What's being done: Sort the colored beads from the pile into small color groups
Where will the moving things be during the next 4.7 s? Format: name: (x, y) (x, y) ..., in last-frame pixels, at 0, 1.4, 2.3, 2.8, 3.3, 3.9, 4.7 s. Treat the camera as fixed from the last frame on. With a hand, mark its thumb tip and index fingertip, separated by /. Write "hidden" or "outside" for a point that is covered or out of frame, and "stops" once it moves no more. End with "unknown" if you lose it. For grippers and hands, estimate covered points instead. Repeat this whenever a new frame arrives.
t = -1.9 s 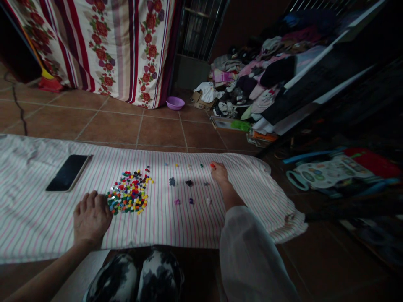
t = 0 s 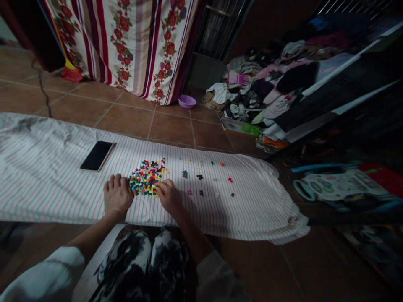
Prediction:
right hand: (158, 188)/(154, 185) (156, 182)/(153, 183) (218, 169)/(215, 166) (217, 165)/(214, 163) (217, 165)/(212, 162) (217, 166)/(214, 163) (183, 171)/(177, 167)

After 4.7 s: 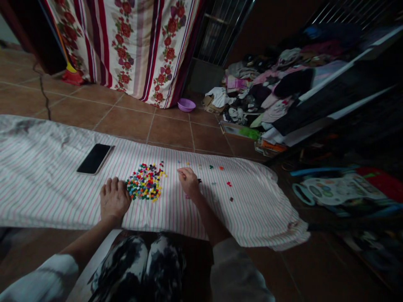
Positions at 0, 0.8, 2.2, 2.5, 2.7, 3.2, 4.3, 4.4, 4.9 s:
right hand: (181, 174)/(176, 171) (143, 188)/(140, 188) (193, 172)/(190, 171) (205, 171)/(203, 169) (215, 172)/(212, 170) (214, 171)/(211, 167) (213, 169)/(211, 165) (211, 169)/(209, 164) (176, 179)/(172, 177)

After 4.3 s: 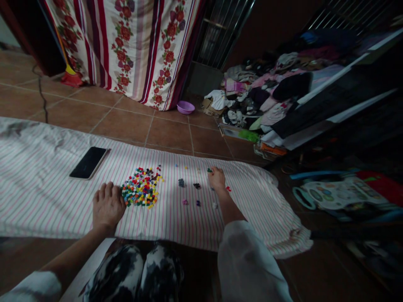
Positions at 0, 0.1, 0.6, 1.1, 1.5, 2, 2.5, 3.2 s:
yellow bead: hidden hidden hidden hidden (157, 189) (160, 187) (162, 187) (189, 168)
right hand: (212, 173)/(210, 169) (210, 173)/(208, 168) (173, 184)/(169, 182) (159, 195)/(156, 193) (159, 194)/(155, 192) (160, 193)/(158, 190) (163, 193)/(161, 190) (191, 170)/(188, 169)

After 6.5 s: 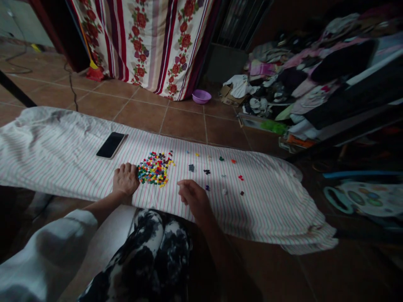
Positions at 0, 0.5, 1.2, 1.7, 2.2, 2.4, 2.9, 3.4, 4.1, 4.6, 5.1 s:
yellow bead: hidden hidden (180, 163) (199, 154) stops
right hand: (180, 186)/(177, 187) (177, 168)/(176, 164) (183, 165)/(179, 163) (203, 154)/(200, 152) (202, 158)/(198, 154) (200, 158)/(197, 154) (199, 157)/(196, 154) (209, 156)/(205, 151) (231, 166)/(230, 161) (235, 164)/(236, 161) (239, 164)/(235, 164)

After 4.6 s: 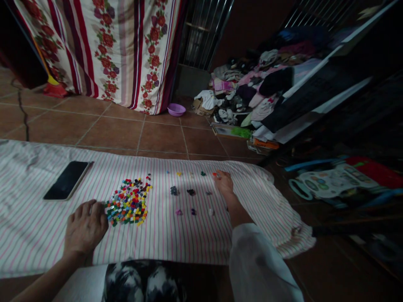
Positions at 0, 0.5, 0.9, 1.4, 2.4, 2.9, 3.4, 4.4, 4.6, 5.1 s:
right hand: (216, 176)/(216, 172) (219, 175)/(216, 175) (221, 176)/(218, 173) (203, 175)/(200, 171) (207, 177)/(203, 172) (192, 178)/(187, 173) (193, 176)/(190, 174) (179, 173)/(177, 175) (179, 173)/(177, 174) (173, 173)/(169, 171)

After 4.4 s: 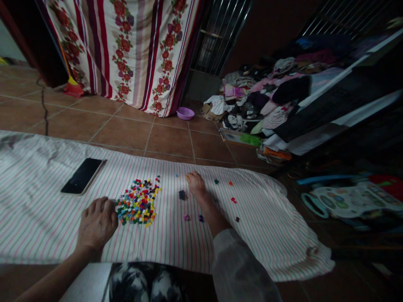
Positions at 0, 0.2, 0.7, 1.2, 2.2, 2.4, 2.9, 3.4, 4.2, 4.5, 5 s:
purple bead: hidden hidden hidden hidden hidden hidden (156, 187) (187, 195) (201, 219) stops
right hand: (187, 178)/(185, 180) (188, 178)/(185, 179) (182, 177)/(178, 174) (160, 190)/(155, 186) (155, 193)/(153, 189) (154, 193)/(152, 189) (158, 189)/(156, 186) (190, 198)/(187, 194) (204, 222)/(201, 216) (204, 225)/(200, 216) (205, 225)/(206, 214)

